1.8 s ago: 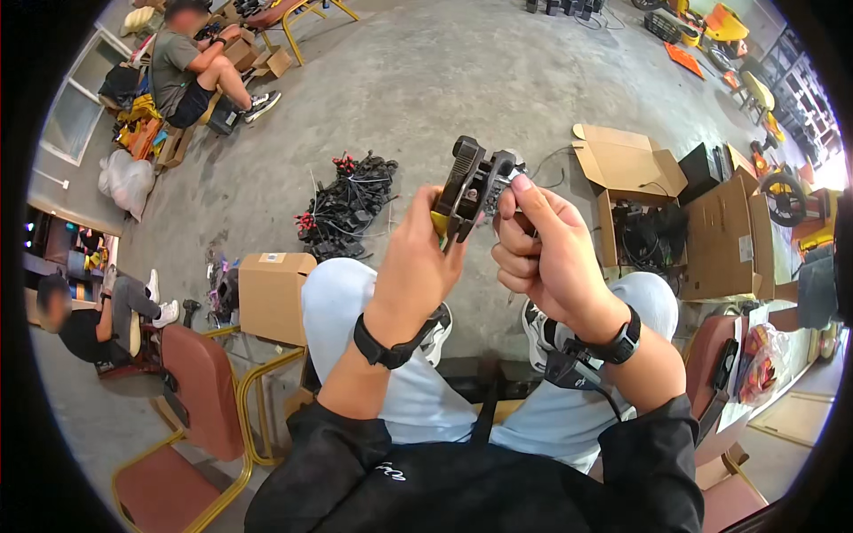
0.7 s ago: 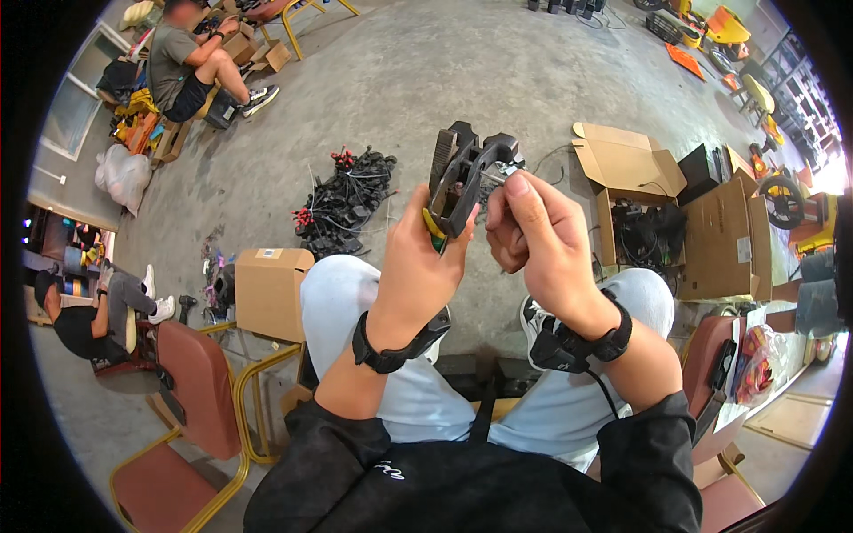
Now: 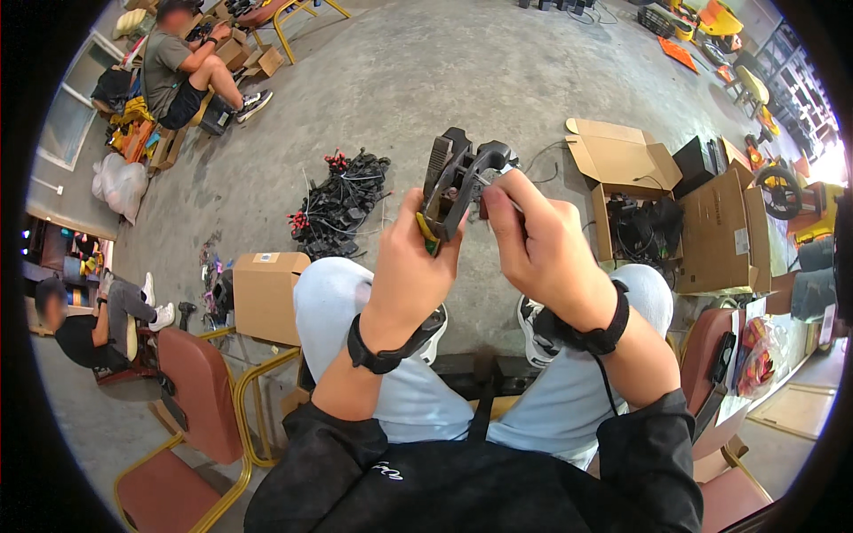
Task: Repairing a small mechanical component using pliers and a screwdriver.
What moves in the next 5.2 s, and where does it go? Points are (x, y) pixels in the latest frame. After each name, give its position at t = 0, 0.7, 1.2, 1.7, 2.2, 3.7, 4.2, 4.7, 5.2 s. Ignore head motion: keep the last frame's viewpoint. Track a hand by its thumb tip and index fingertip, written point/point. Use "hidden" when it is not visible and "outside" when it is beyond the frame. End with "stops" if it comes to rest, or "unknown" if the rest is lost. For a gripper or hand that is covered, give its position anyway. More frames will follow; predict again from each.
black plastic lever housing: (464, 183) (456, 177) (459, 179) (454, 171) (462, 179) (469, 180) (469, 183) (483, 184) (492, 165)
pliers with green and yellow handles: (426, 208) (423, 203) (425, 205) (421, 200) (424, 207) (468, 245) (471, 248) (478, 241) (494, 230)
metal hex key: (504, 196) (488, 174) (504, 195) (487, 179) (491, 173) hidden hidden hidden hidden
left hand: (465, 220)/(451, 202) (456, 215)/(442, 198) (451, 215)/(440, 201) (451, 214)/(438, 194) (441, 214)/(425, 186) unknown
right hand: (487, 201)/(502, 215) (509, 170)/(485, 217) (487, 189)/(497, 203) (504, 168)/(486, 218) (510, 166)/(488, 215) (456, 215)/(454, 201) (459, 216)/(455, 202) (469, 213)/(465, 202) (487, 189)/(485, 182)

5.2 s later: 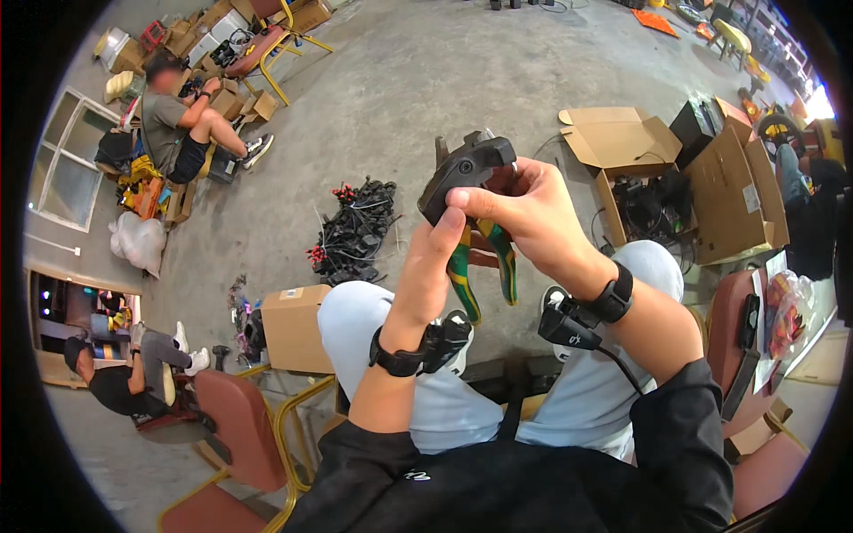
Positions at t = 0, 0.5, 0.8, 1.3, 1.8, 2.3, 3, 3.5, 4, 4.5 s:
black plastic lever housing: (464, 173) (449, 188) (452, 202) (424, 188) (421, 186) (423, 185) (419, 186) (416, 183) (411, 190) (419, 185)
pliers with green and yellow handles: (477, 233) (459, 244) (428, 187) (393, 180) (396, 176) (397, 171) (398, 172) (440, 256) stops
metal hex key: hidden hidden hidden (530, 135) (412, 426) (550, 379) (734, 266) (721, 250) (701, 228) (668, 196)
left hand: (446, 207)/(484, 196) (444, 215)/(477, 201) (464, 234)/(451, 214) (433, 205)/(428, 195) (437, 199)/(435, 199) (438, 201)/(435, 205) (437, 201)/(434, 200) (431, 194)/(438, 200) (431, 193)/(439, 200) (438, 196)/(437, 198)
right hand: (459, 197)/(461, 191) (448, 221)/(446, 203) (459, 195)/(446, 200) (491, 159)/(461, 157) outside (743, 517)/(716, 513) unknown

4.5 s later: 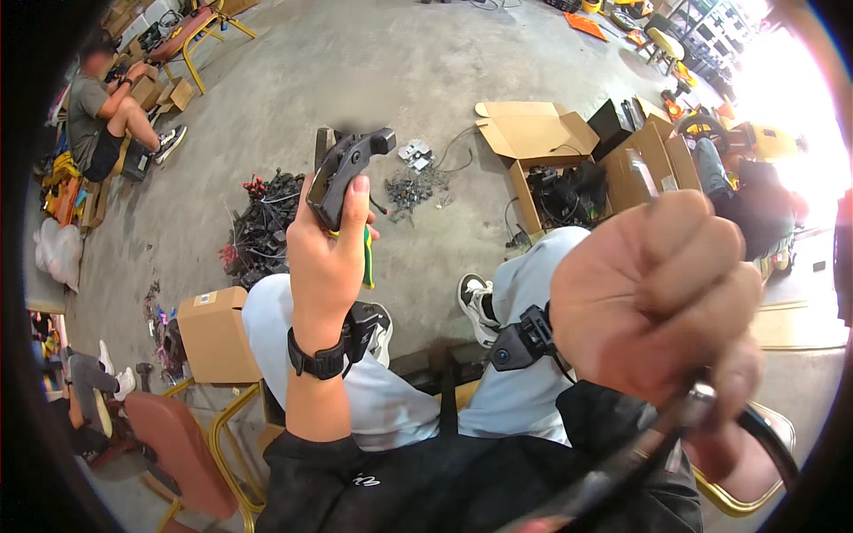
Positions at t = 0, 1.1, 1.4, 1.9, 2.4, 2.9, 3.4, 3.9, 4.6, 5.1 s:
black plastic lever housing: (345, 169) (368, 164) (361, 167) (342, 169) (349, 166) (354, 169) (350, 171) (349, 164) (365, 167) (377, 175)
pliers with green and yellow handles: (367, 251) (343, 150) (337, 146) (368, 232) (374, 230) (374, 232) (370, 241) (372, 230) (383, 248) (355, 161)
metal hex key: (644, 176) hidden hidden hidden (527, 434) (540, 406) (546, 412) (479, 487) hidden hidden
left hand: (366, 181)/(363, 184) (387, 181)/(379, 184) (379, 183)/(372, 189) (362, 186)/(365, 192) (375, 175)/(369, 194) (376, 176)/(370, 195) (370, 181)/(367, 193) (369, 180)/(370, 188) (387, 180)/(380, 184) (393, 185)/(382, 187)
right hand: (695, 436)/(726, 399) (751, 369)/(747, 327) (728, 439)/(747, 387) outside (382, 453)/(377, 440) (377, 492)/(361, 483) (408, 528)/(385, 529) (343, 500)/(344, 452) (409, 515)/(408, 512) (560, 529)/(616, 528)

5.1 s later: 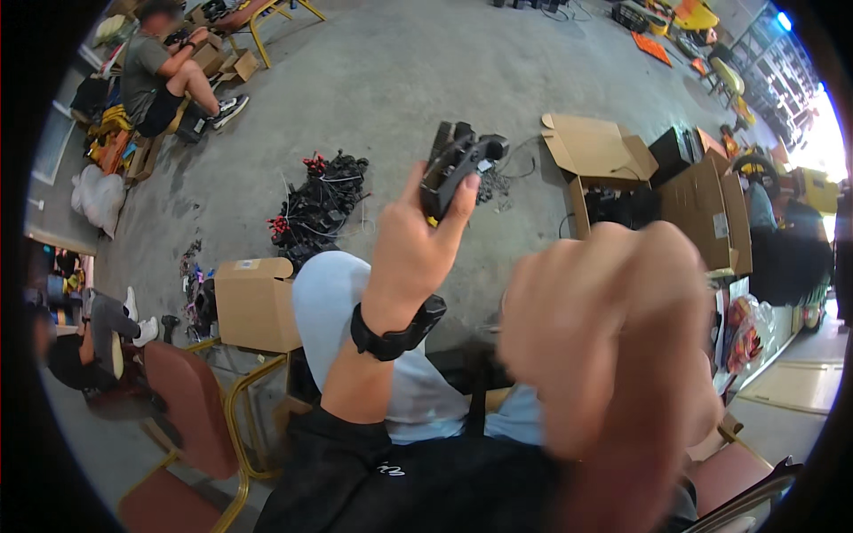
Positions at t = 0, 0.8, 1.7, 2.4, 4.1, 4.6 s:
black plastic lever housing: (457, 171) (466, 163) (447, 154) (436, 153) (435, 168) (436, 163)
pliers with green and yellow handles: (437, 153) (447, 146) (444, 252) (450, 227) (406, 153) (451, 237)
metal hex key: hidden (740, 268) (621, 254) (670, 459) (508, 169) (538, 372)
left hand: (473, 182)/(459, 183) (483, 180)/(465, 182) (463, 170)/(462, 175) (450, 167)/(453, 183) (455, 186)/(442, 180) (454, 178)/(451, 179)
right hand: (623, 518)/(683, 507) (770, 375)/(761, 400) (714, 355)/(723, 354) (481, 487)/(479, 474) (517, 189)/(501, 182) (589, 355)/(598, 361)

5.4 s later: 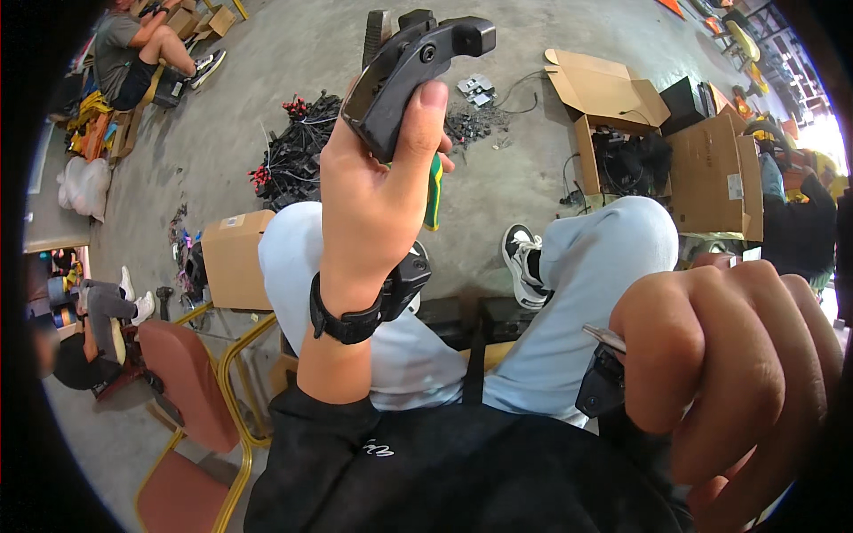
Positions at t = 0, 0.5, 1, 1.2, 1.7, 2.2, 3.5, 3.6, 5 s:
black plastic lever housing: (411, 76) (417, 78) (431, 104) (425, 97) (426, 106) (422, 113) (418, 106) (416, 107) (425, 105)
pliers with green and yellow handles: (435, 176) (436, 183) (389, 89) (383, 84) (393, 95) (385, 92) (382, 82) (382, 83) (398, 83)
metal hex key: (606, 337) (634, 306) (501, 98) (495, 89) (489, 94) (470, 117) (474, 99) (472, 99) (479, 96)
left hand: (429, 91)/(434, 104) (437, 95)/(438, 101) (453, 122)/(412, 107) (454, 121)/(413, 106) (434, 124)/(395, 102) (450, 130)/(400, 97) (436, 121)/(408, 112) (438, 121)/(404, 112) (448, 122)/(402, 104)
right hand: (675, 360)/(665, 343) (678, 330)/(612, 302) (534, 113)/(503, 144) (523, 103)/(492, 150) (526, 94)/(502, 152) (483, 143)/(501, 138) (502, 107)/(480, 146) (503, 102)/(478, 144) (518, 94)/(501, 153)

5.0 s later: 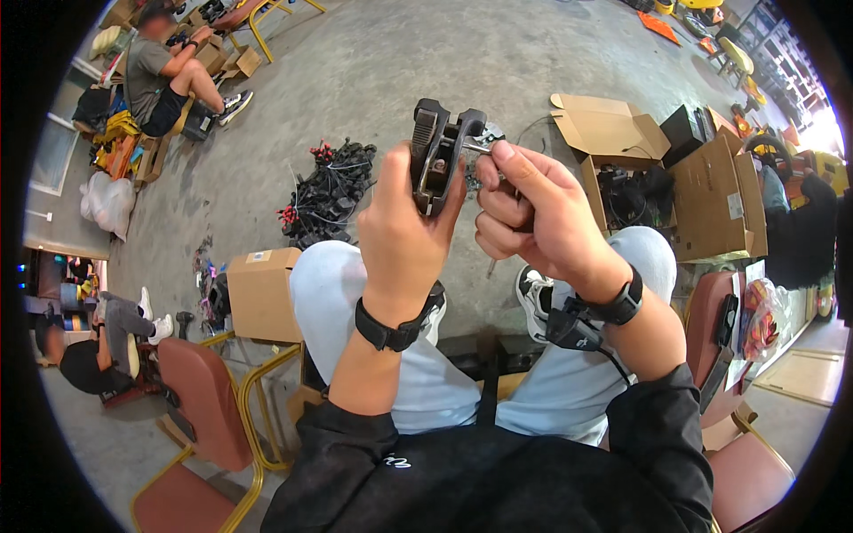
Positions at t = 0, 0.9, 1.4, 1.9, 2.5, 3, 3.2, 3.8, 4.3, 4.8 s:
black plastic lever housing: (443, 156) (434, 155) (455, 141) (523, 298) (450, 155) (457, 92) (474, 86) (424, 97) (373, 112) (474, 130)
pliers with green and yellow handles: (421, 139) (410, 134) (436, 127) (544, 354) (485, 220) (487, 127) (494, 126) (457, 87) (418, 139) (461, 119)
metal hex key: (482, 149) (476, 152) (499, 146) (563, 175) (616, 204) (560, 109) (541, 85) (438, 247) (488, 179) (529, 124)
left hand: (461, 170)/(425, 155) (456, 164)/(426, 160) (473, 158)/(436, 146) (554, 313)/(547, 292) (473, 165)/(488, 186) (477, 87)/(482, 107) (489, 84)/(494, 99) outside (382, 109)/(409, 120) (483, 140)/(465, 133)
right hand: (512, 146)/(501, 193) (499, 149)/(473, 194) (521, 144)/(507, 188) (561, 325)/(583, 320) (609, 223)/(588, 207) (549, 102)/(529, 99) (538, 90)/(518, 90) (429, 258)/(402, 296) (466, 282)/(473, 288) (546, 123)/(524, 146)

